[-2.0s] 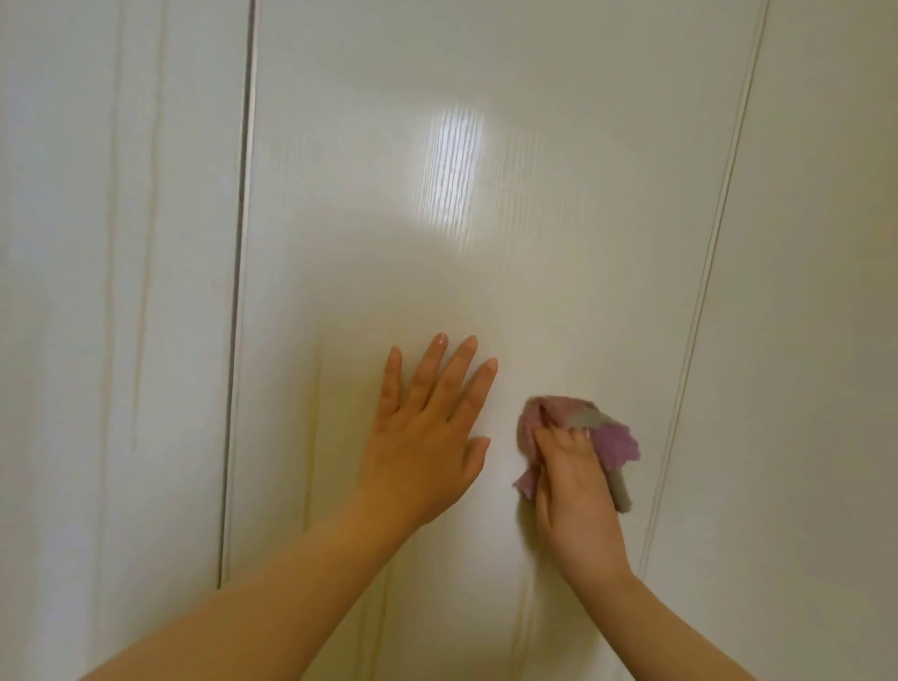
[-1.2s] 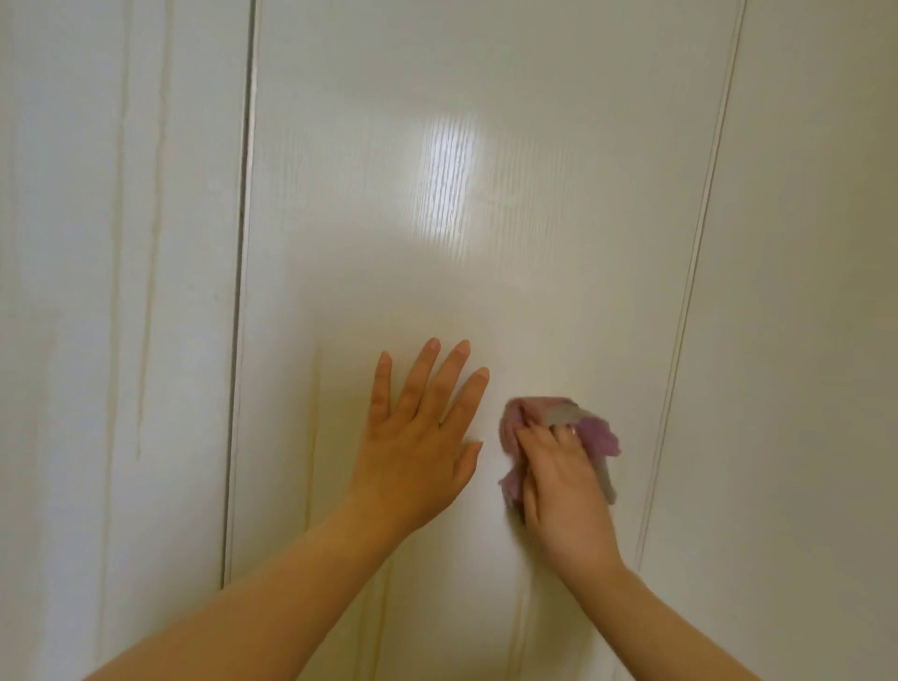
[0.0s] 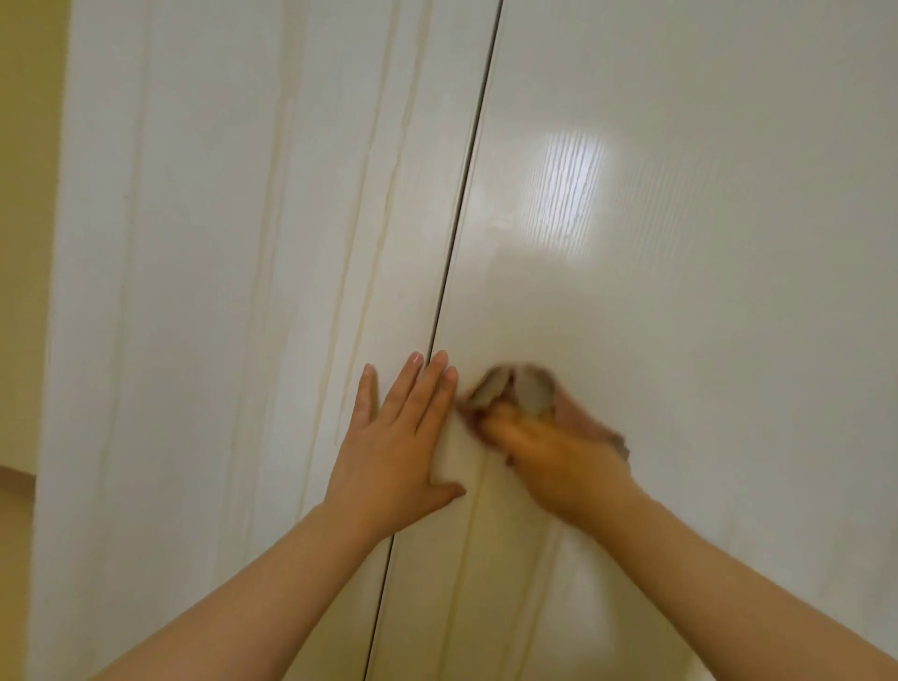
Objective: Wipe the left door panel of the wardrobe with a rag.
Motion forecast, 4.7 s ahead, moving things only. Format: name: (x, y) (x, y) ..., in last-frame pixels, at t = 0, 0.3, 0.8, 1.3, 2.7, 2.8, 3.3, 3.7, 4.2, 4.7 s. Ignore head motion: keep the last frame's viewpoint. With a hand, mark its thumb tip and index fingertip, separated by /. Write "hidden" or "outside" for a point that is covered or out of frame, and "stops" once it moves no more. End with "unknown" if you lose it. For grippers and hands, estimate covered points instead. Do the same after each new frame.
pink and grey rag: (530, 403) (506, 463) (537, 452) (634, 434) (608, 498) (672, 408) (769, 442) (820, 491) (816, 561) (851, 584)
left hand: (454, 497)/(439, 369) (450, 506)/(433, 396) (456, 506)/(430, 409) (515, 510)/(501, 417) (510, 486)/(518, 433) (518, 482)/(528, 430) (576, 487)/(591, 440) (649, 530)/(663, 467) (684, 540)/(703, 477) (680, 545)/(699, 480)
right hand: (511, 431)/(467, 399) (488, 506)/(447, 473) (514, 480)/(478, 452) (583, 466)/(553, 424) (595, 520)/(561, 504) (650, 425)/(622, 405) (718, 464)/(689, 420) (771, 512)/(740, 465) (766, 605)/(744, 536) (813, 605)/(782, 547)

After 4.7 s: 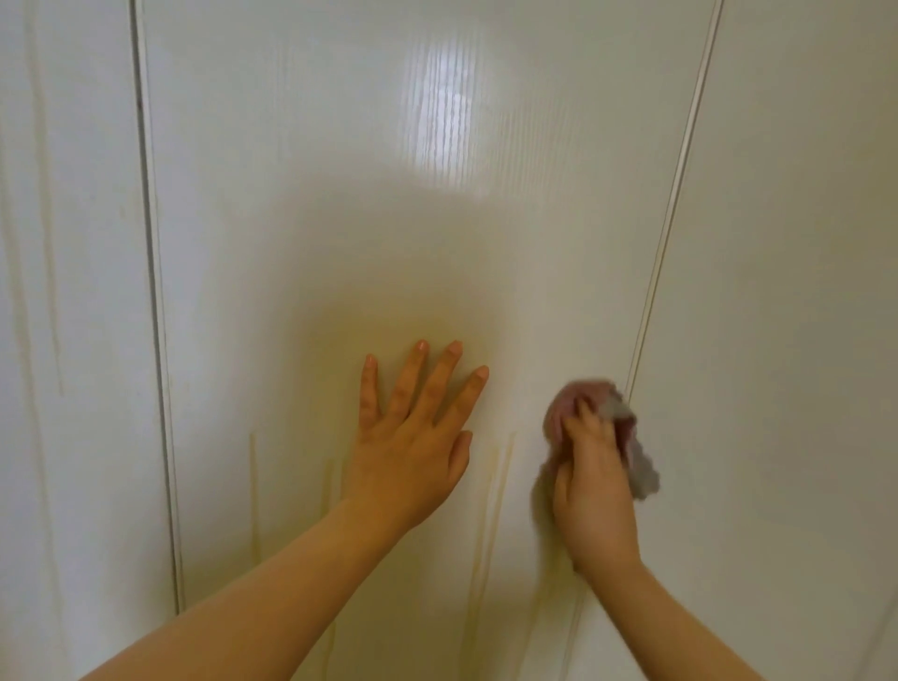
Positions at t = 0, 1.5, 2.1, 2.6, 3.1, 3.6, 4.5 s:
pink and grey rag: (600, 425) (527, 453) (586, 501) (578, 536) (596, 515) (577, 476) (429, 608)
left hand: (461, 424)/(472, 361) (417, 494)/(426, 430) (453, 506)/(475, 446) (446, 528)/(469, 465) (453, 536)/(473, 474) (430, 527)/(455, 472) (393, 549)/(419, 504)
right hand: (571, 449)/(556, 408) (511, 493)/(489, 456) (550, 524)/(547, 469) (558, 569)/(551, 518) (562, 538)/(562, 492) (531, 492)/(530, 443) (451, 570)/(423, 554)

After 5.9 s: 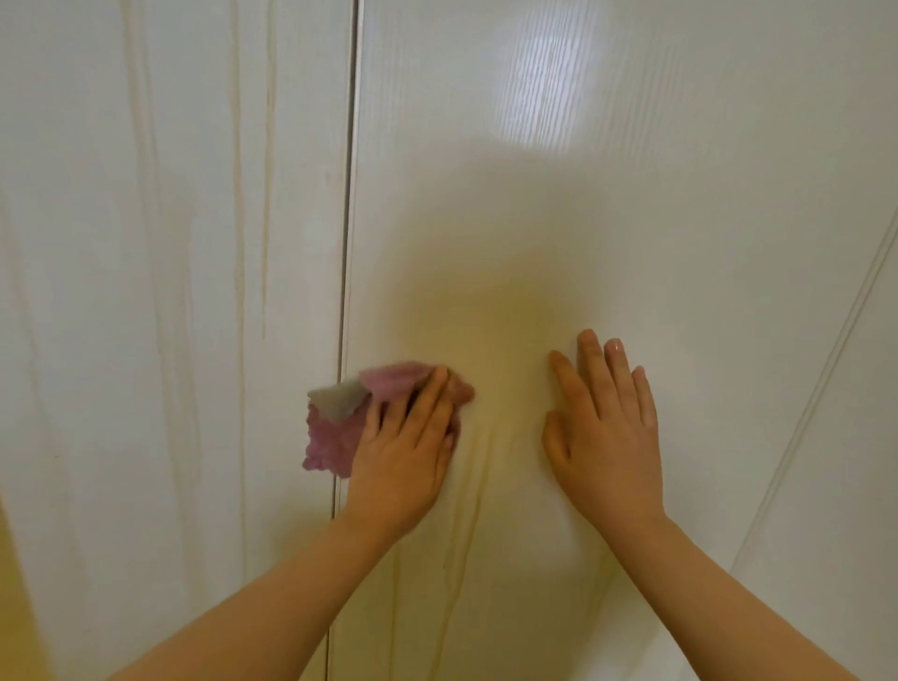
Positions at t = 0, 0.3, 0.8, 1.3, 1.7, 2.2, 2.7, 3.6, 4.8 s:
pink and grey rag: (372, 411) (395, 373) (424, 390) (463, 440) (460, 431) (536, 389) (561, 314) (682, 502) (365, 413)
left hand: (447, 423)/(445, 372) (467, 390)/(470, 344) (475, 433)/(514, 399) (525, 513)/(529, 467) (495, 459)/(528, 417) (573, 423)/(598, 373) (629, 358)/(639, 300) (686, 523)/(654, 493) (430, 469)/(466, 426)
right hand: (565, 406)/(563, 348) (560, 405)/(560, 347) (604, 425)/(595, 374) (617, 441)/(598, 389) (622, 453)/(611, 399) (688, 469)/(682, 418) (754, 461)/(738, 432) (786, 549)/(769, 527) (535, 481)/(524, 461)

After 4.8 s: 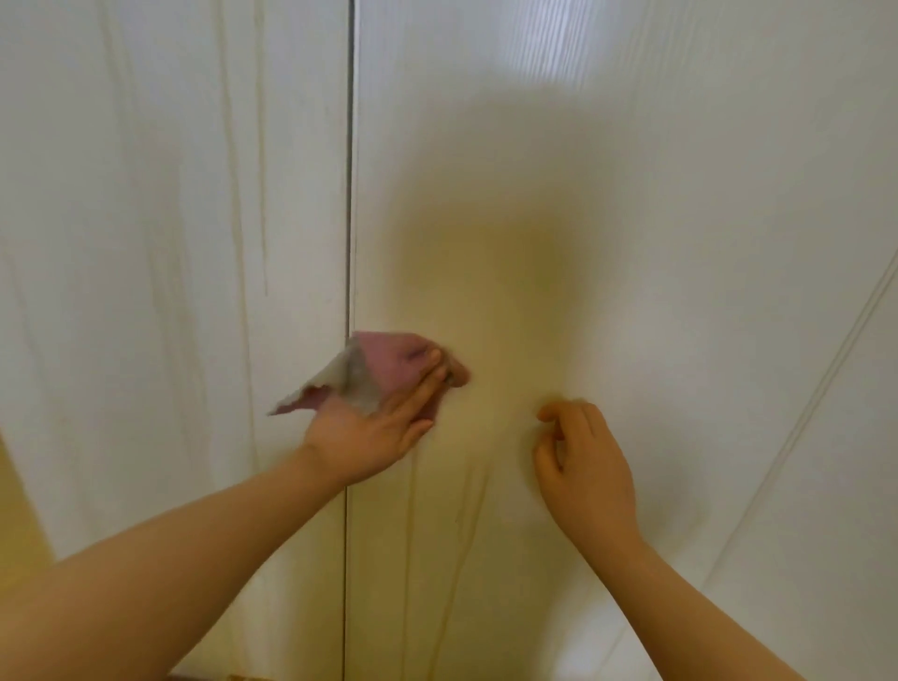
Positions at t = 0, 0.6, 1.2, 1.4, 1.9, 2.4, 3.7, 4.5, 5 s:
pink and grey rag: (376, 372) (368, 393) (534, 405) (370, 408) (395, 431) (399, 400) (464, 424) (508, 471) (563, 438)
left hand: (443, 428)/(480, 384) (418, 434)/(435, 375) (577, 447)/(612, 404) (408, 444)/(426, 391) (447, 455)/(436, 396) (465, 413)/(438, 359) (506, 469)/(519, 412) (553, 517)/(575, 463) (612, 500)/(623, 446)
right hand: (549, 438)/(539, 419) (593, 439)/(579, 424) (654, 463)/(654, 460) (594, 451)/(593, 444) (541, 473)/(541, 467) (551, 494)/(540, 478) (561, 523)/(551, 505) (620, 531)/(609, 508) (664, 544)/(657, 524)

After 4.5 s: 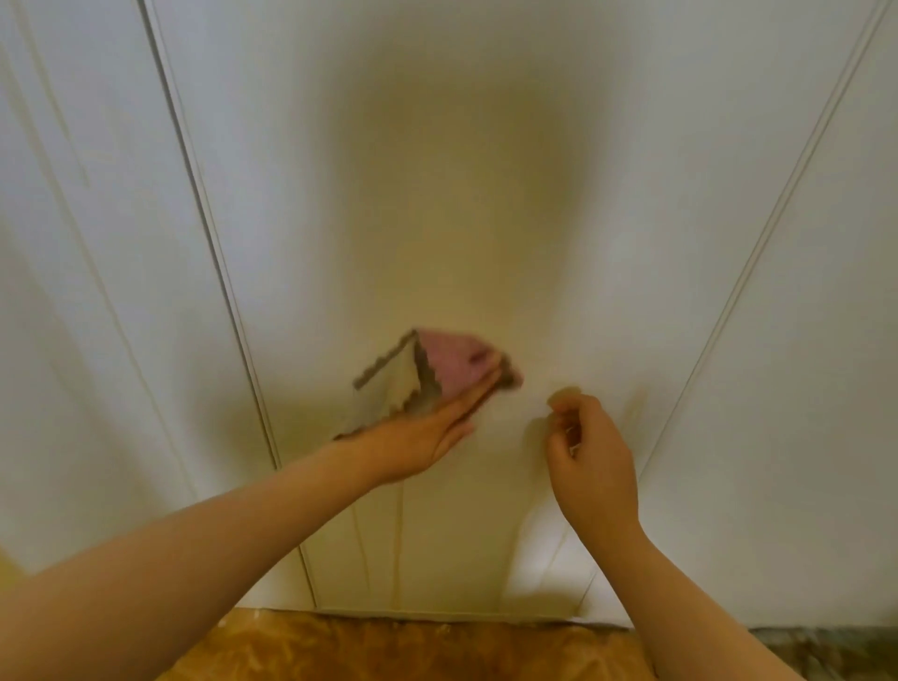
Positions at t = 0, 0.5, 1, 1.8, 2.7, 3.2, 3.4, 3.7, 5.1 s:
pink and grey rag: (428, 372) (491, 333) (533, 336) (606, 346) (597, 373) (578, 415) (570, 430) (560, 452) (402, 452)
left hand: (480, 416)/(500, 356) (544, 392)/(557, 336) (571, 384)/(577, 345) (664, 387)/(643, 343) (640, 446)/(630, 385) unknown
right hand: (556, 423)/(544, 401) (602, 431)/(594, 411) (634, 427)/(624, 407) (692, 453)/(690, 433) (653, 477)/(646, 460) (655, 482)/(647, 463) (635, 496)/(625, 482) (627, 487)/(616, 472) (512, 472)/(497, 455)

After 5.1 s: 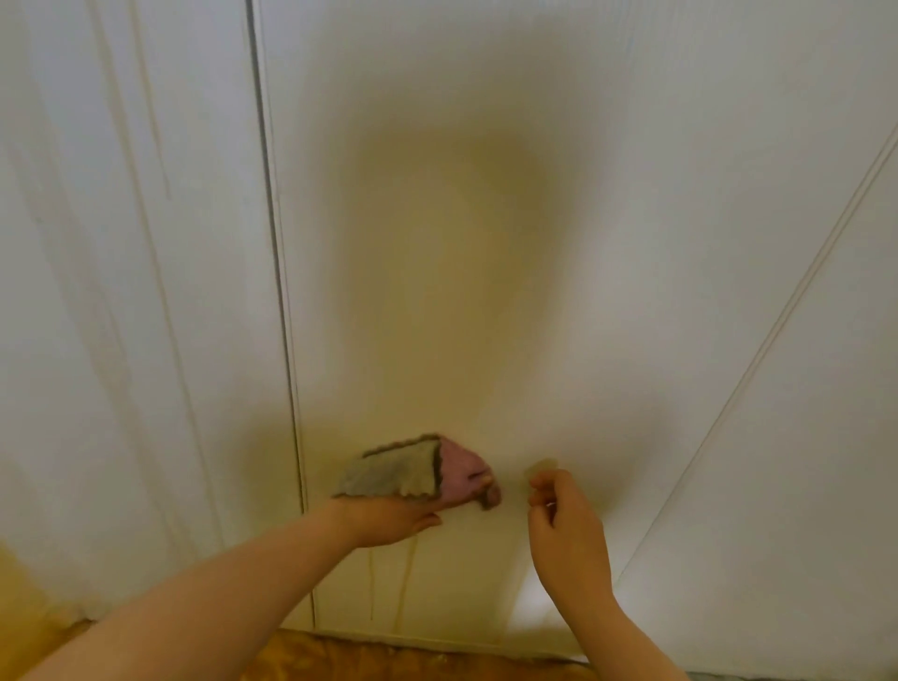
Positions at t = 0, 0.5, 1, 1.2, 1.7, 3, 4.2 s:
pink and grey rag: (424, 472) (401, 454) (436, 483) (342, 498) (381, 492) (383, 571) (379, 587)
left hand: (455, 508)/(462, 487) (432, 505)/(449, 446) (461, 505)/(456, 512) (364, 544)/(382, 517) (436, 522)/(451, 497) (311, 535)/(327, 518) (314, 550)/(334, 554)
right hand: (536, 499)/(523, 481) (493, 497)/(480, 476) (532, 516)/(519, 495) (543, 518)/(531, 498) (539, 541)/(527, 522) (517, 564)/(508, 548) (503, 592)/(495, 577)

